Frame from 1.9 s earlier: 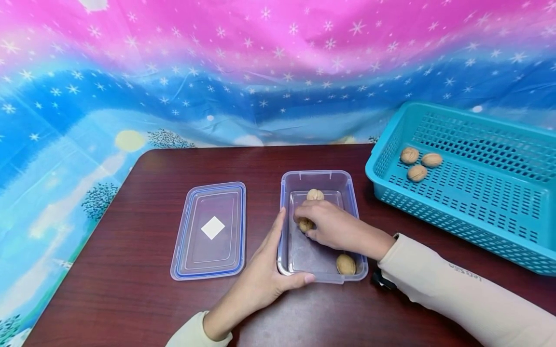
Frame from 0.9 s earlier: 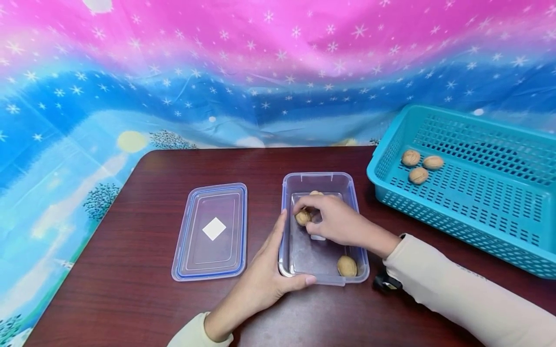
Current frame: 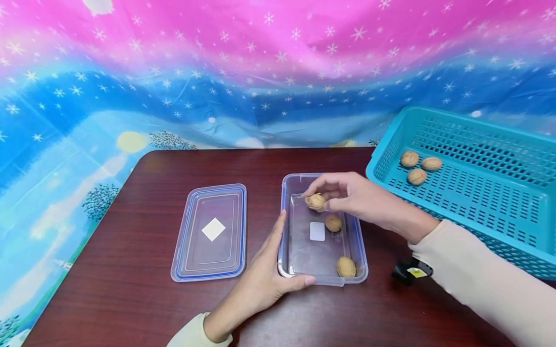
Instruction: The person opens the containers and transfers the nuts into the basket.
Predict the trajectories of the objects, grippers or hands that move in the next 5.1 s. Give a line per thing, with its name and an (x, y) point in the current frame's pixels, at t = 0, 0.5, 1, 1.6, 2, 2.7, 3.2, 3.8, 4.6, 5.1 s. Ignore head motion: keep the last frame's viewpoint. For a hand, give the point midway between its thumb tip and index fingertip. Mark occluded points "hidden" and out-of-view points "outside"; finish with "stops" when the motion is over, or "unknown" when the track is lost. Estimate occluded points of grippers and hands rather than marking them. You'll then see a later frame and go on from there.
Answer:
brown walnut: (316, 201) (341, 181) (390, 147) (428, 135) (444, 142) (453, 153) (454, 161) (449, 168) stops
right hand: (317, 202) (342, 179) (398, 144) (435, 134) (449, 140) (455, 151) (451, 159) (455, 163) (462, 150) (462, 130)

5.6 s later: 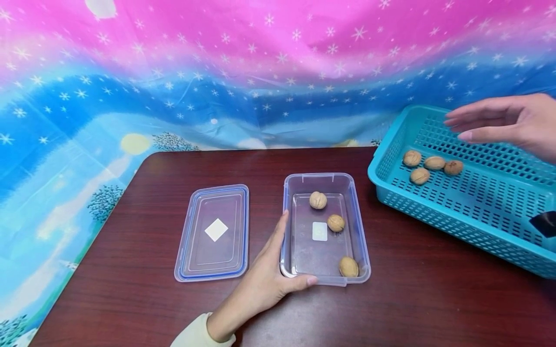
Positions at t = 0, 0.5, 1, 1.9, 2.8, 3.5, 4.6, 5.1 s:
pale round walnut: (318, 200) (318, 200) (318, 200) (318, 200) (318, 200) (316, 199) (314, 208) (310, 210)
right hand: (457, 124) (425, 145) (384, 170) (333, 189) (314, 188) (309, 190) (308, 204) (309, 210)

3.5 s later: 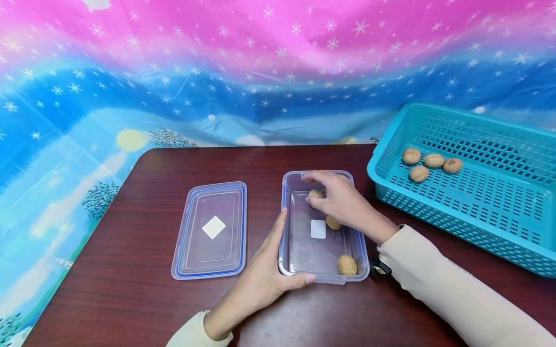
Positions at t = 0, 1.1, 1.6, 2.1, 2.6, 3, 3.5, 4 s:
pale round walnut: (315, 197) (313, 206) (308, 208) (307, 210) (304, 209) (303, 206) (304, 204) (304, 202)
right hand: (307, 188) (307, 202) (308, 208) (305, 211) (301, 211) (301, 210) (303, 207) (304, 205)

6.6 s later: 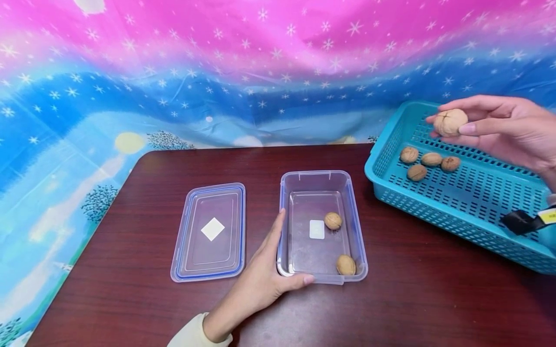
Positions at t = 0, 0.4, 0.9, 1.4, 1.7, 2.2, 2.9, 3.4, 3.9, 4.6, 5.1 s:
pale round walnut: (451, 122) (459, 128) (457, 144) (453, 152) (451, 156) (446, 167) (441, 175) stops
right hand: (454, 118) (464, 123) (462, 139) (454, 149) (454, 154) (444, 166) (443, 173) (444, 173) (440, 171) (446, 159) (459, 142)

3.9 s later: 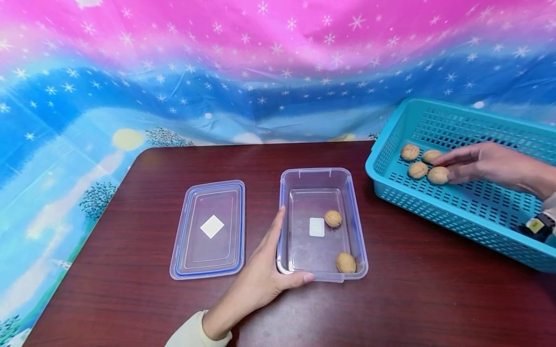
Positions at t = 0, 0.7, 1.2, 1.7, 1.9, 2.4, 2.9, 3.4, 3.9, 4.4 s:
right hand: (442, 169) (447, 157) (461, 140) (450, 143) (435, 149) (411, 162) (387, 176) (351, 190) (317, 208) (310, 216)

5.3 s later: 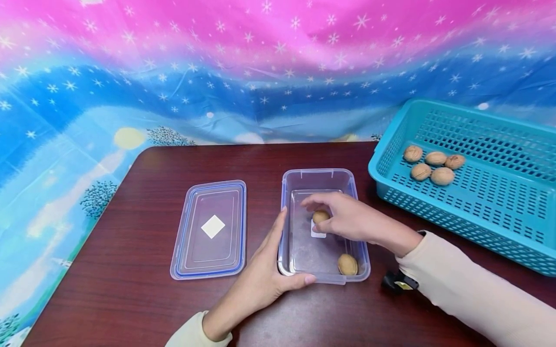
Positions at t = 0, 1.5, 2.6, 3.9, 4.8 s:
golden-brown walnut: (321, 218) (313, 214) (309, 210) (384, 164) (463, 141)
right hand: (308, 218) (311, 214) (309, 213) (388, 162) (468, 138)

